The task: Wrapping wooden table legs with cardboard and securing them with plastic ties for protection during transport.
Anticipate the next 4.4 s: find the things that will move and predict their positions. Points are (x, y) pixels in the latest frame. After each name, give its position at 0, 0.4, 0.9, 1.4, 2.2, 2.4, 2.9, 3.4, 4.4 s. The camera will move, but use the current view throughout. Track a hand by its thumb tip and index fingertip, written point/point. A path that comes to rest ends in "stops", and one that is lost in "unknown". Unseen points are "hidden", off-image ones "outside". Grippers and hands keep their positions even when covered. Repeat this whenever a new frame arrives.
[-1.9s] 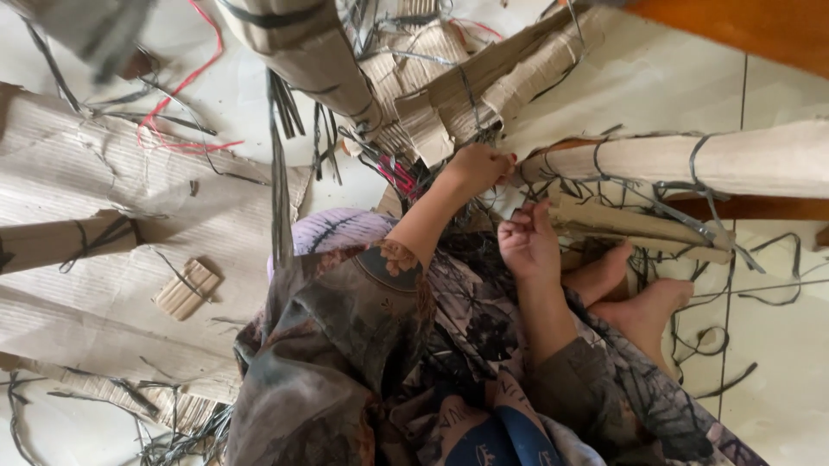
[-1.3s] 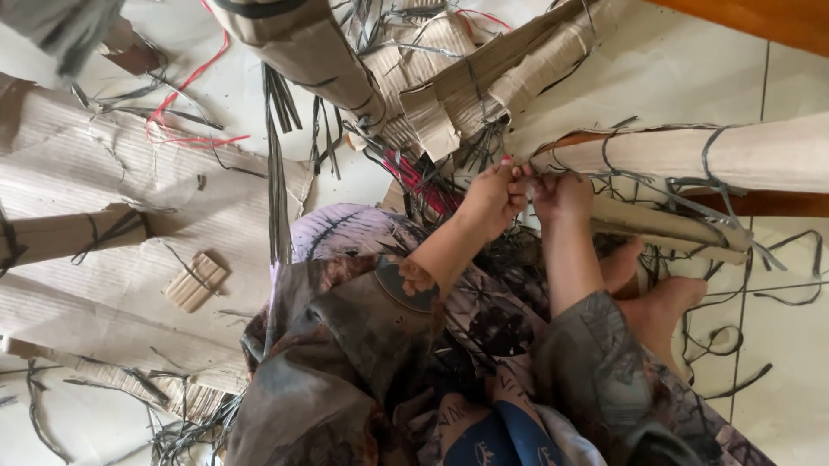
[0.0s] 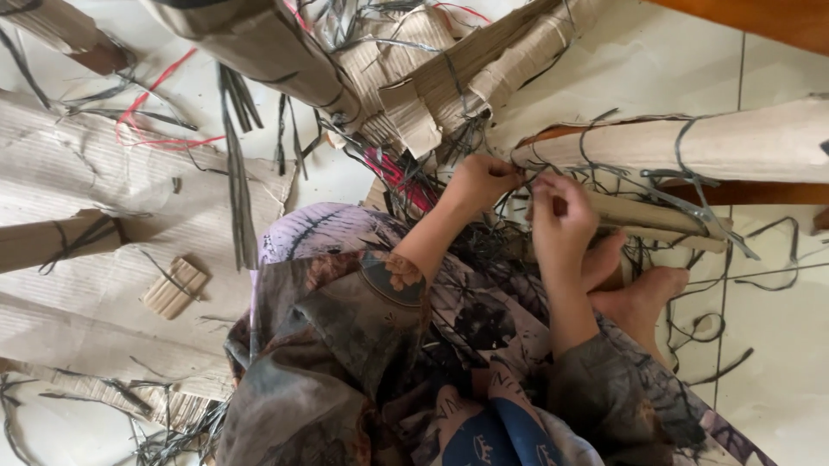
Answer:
wooden table: (764, 18) (764, 18) (764, 18) (764, 18) (764, 18) (764, 18) (764, 18) (764, 18) outside
left hand: (518, 176)/(517, 176) (518, 174)/(512, 172) (517, 173)/(506, 181) (507, 174)/(499, 194) (519, 176)/(512, 180) (518, 176)/(499, 184) (502, 175)/(495, 174) (491, 175)/(505, 171) (581, 175)/(591, 120)
right hand: (541, 184)/(541, 177) (520, 181)/(530, 180) (524, 179)/(523, 175) (525, 179)/(530, 176) (530, 180)/(543, 175) (533, 180)/(543, 171) (543, 171)/(564, 165) (595, 221)/(598, 210) outside

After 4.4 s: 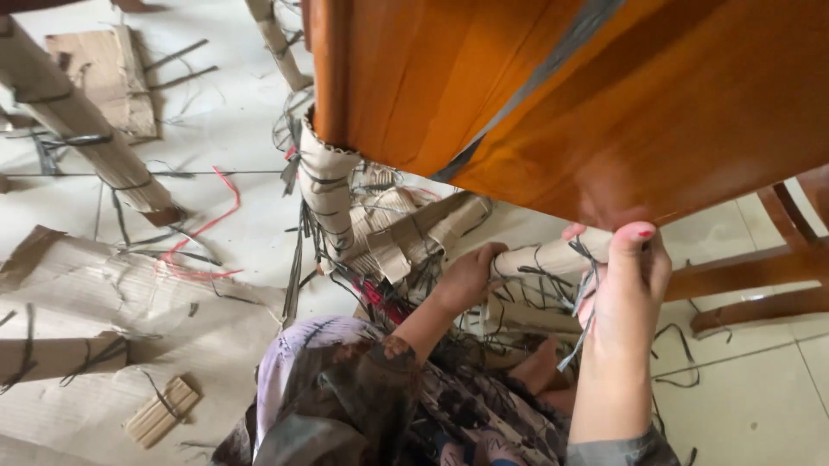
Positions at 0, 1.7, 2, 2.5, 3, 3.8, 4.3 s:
wooden table: (544, 91) (388, 59) (422, 64) (458, 101) (456, 119) (478, 111) (478, 115)
long cardboard leg sleeve: (557, 255) (500, 233) stops
left hand: (507, 281)/(505, 246) (340, 251)/(323, 249) (359, 257)/(353, 260) (348, 252)/(346, 261) (335, 247)/(327, 252) (341, 202)/(337, 211) (260, 429)/(234, 412)
right hand: (645, 223)/(598, 210) (498, 249)/(502, 234) (485, 145)/(517, 123) (512, 150)/(521, 156) (522, 207)/(528, 213) (525, 243)/(542, 227) (480, 367)/(481, 355)

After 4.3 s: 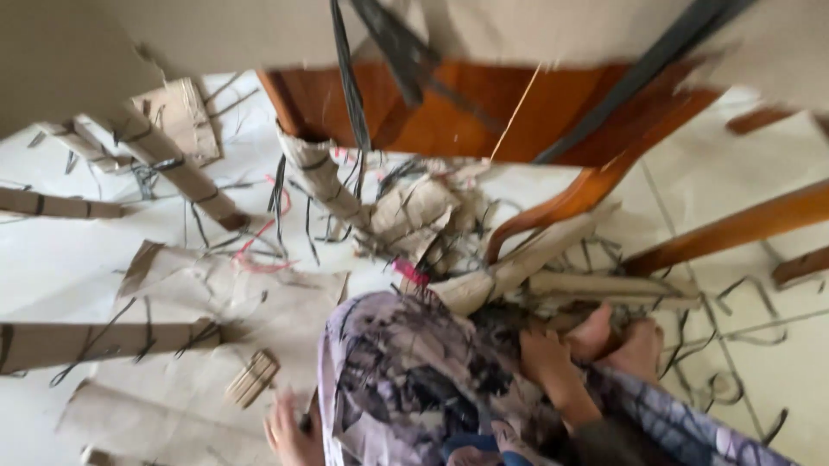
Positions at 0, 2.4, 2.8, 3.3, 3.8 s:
long cardboard leg sleeve: (518, 265) (518, 265) (518, 265) (644, 258) (709, 146)
left hand: (318, 404)/(295, 389) (295, 460)/(293, 445) (309, 453)/(298, 446) (474, 290)/(466, 275) (582, 251)/(563, 243)
right hand: (515, 343)/(518, 331) (549, 290)/(544, 293) (525, 266)/(532, 299) (552, 279)/(564, 283) (572, 266)/(580, 262)

